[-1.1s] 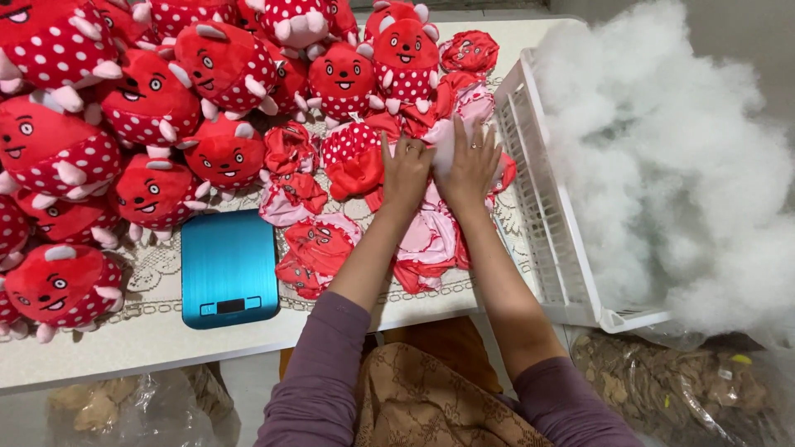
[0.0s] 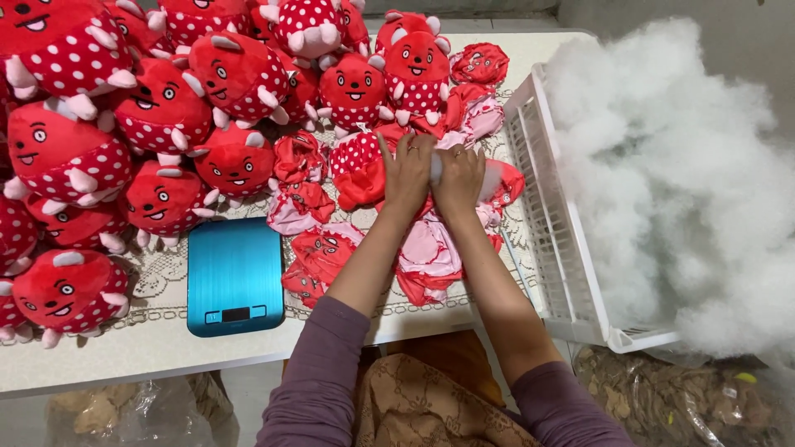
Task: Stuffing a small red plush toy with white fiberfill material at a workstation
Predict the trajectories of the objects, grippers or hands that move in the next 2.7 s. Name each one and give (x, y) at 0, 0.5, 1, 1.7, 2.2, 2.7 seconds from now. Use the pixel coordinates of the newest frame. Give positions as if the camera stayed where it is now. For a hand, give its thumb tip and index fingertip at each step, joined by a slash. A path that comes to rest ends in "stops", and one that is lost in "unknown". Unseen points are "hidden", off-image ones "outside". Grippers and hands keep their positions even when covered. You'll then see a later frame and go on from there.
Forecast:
small white fiberfill tuft: hidden hidden hidden (435, 161) (398, 154) (389, 151)
left hand: (428, 155)/(431, 139) (422, 156)/(422, 155) (431, 153)/(447, 129) (425, 159)/(425, 156) (401, 155)/(390, 143) (389, 167)/(369, 140)
right hand: (436, 174)/(437, 155) (439, 153)/(436, 149) (435, 153)/(443, 139) (453, 146)/(454, 144) (445, 161)/(459, 120) (397, 151)/(392, 131)

